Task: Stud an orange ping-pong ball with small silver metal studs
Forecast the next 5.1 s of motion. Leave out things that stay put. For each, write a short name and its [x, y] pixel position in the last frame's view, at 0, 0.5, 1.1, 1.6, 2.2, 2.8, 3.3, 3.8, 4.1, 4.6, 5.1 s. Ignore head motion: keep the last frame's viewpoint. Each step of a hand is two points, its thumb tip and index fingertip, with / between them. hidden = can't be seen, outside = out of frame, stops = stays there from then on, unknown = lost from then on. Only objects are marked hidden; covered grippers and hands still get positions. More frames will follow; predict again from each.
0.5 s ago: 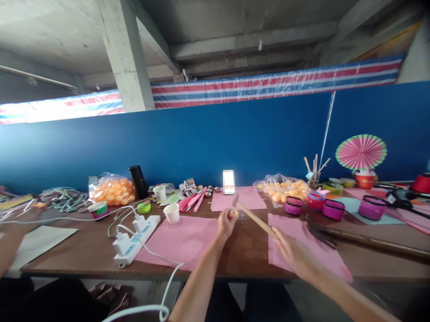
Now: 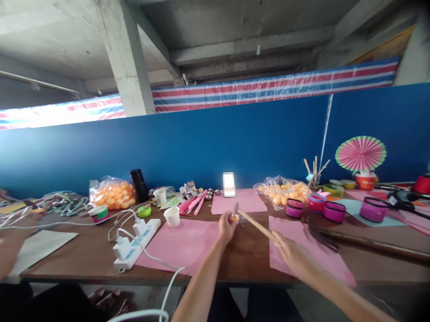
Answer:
small hammer with light wooden handle: [257, 224] [256, 223] [257, 222] [256, 226] [256, 224] [265, 210] [269, 210] stops
right hand: [276, 242]/[272, 233] [275, 242]/[270, 232] [277, 241]/[271, 232] [275, 241]/[270, 231] [276, 241]/[270, 231] [281, 221]/[276, 215] [282, 217]/[281, 219] [284, 217]/[282, 219] [284, 218]/[283, 220] stops

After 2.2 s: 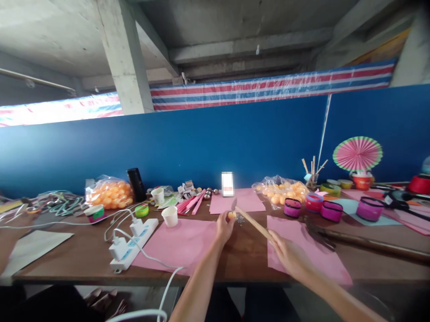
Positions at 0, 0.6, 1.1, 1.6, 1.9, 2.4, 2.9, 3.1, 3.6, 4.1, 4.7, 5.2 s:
small hammer with light wooden handle: [255, 224] [264, 211] [267, 211] [269, 211] [269, 211] [269, 212] [269, 212] [269, 213] [270, 213] [274, 216] stops
right hand: [275, 242]/[269, 232] [280, 221]/[275, 216] [281, 218]/[280, 220] [283, 218]/[281, 220] [283, 219]/[282, 221] [283, 220]/[282, 221] [285, 221]/[281, 220] [286, 222]/[282, 219] [275, 215]/[274, 207] [242, 224]/[241, 218] [247, 223]/[244, 224] [251, 221]/[249, 220]

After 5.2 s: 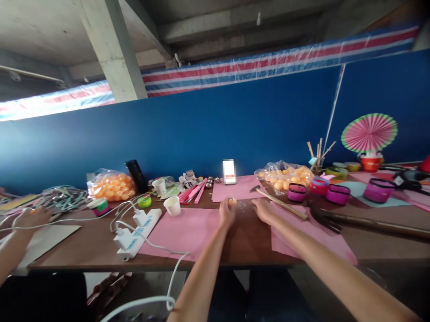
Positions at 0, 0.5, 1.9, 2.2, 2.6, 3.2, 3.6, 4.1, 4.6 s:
left hand: [234, 205]/[231, 197] [238, 208]/[235, 199] stops
right hand: [254, 207]/[252, 206] [252, 208]/[252, 209] [248, 201]/[246, 202] [246, 203]/[245, 205] [245, 206]/[243, 207] stops

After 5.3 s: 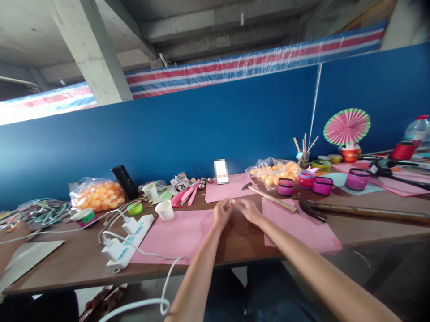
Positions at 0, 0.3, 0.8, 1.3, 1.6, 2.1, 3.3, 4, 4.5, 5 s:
small hammer with light wooden handle: [269, 197] [269, 197] [269, 197] [269, 197] [269, 197] [269, 197] [269, 197] [270, 196] [263, 207] [255, 206]
right hand: [236, 204]/[235, 207] [236, 204]/[236, 207] [235, 205]/[236, 207] [236, 206]/[235, 204] [235, 205]/[235, 202] [234, 205]/[234, 202] [233, 206]/[230, 202] [277, 197]/[273, 198] [265, 212]/[265, 216] [266, 220]/[263, 218]

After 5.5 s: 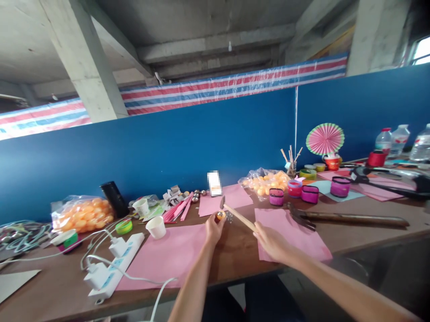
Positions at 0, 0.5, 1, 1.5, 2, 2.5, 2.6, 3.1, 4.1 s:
right hand: [256, 232]/[255, 231] [255, 236]/[254, 236] [255, 237]/[255, 238] [254, 238]/[257, 240] [255, 238]/[257, 240] [257, 235]/[258, 237] [257, 235]/[258, 238] [254, 232]/[255, 235] [253, 233]/[257, 239]

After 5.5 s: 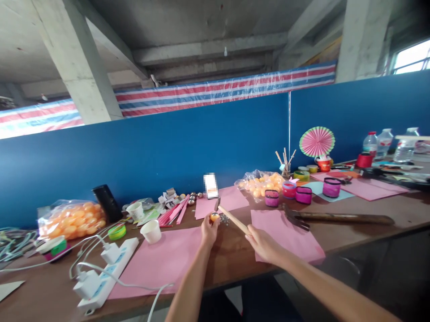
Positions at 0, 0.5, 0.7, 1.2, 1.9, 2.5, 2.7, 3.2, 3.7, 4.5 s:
small hammer with light wooden handle: [238, 223] [237, 226] [238, 223] [240, 220] [236, 223] [265, 209] stops
right hand: [248, 235]/[250, 239] [248, 236]/[252, 241] [248, 235]/[252, 240] [248, 234]/[252, 239] [248, 235]/[250, 238] [277, 213]/[276, 215] [276, 213]/[275, 215] [275, 214]/[271, 216] unknown

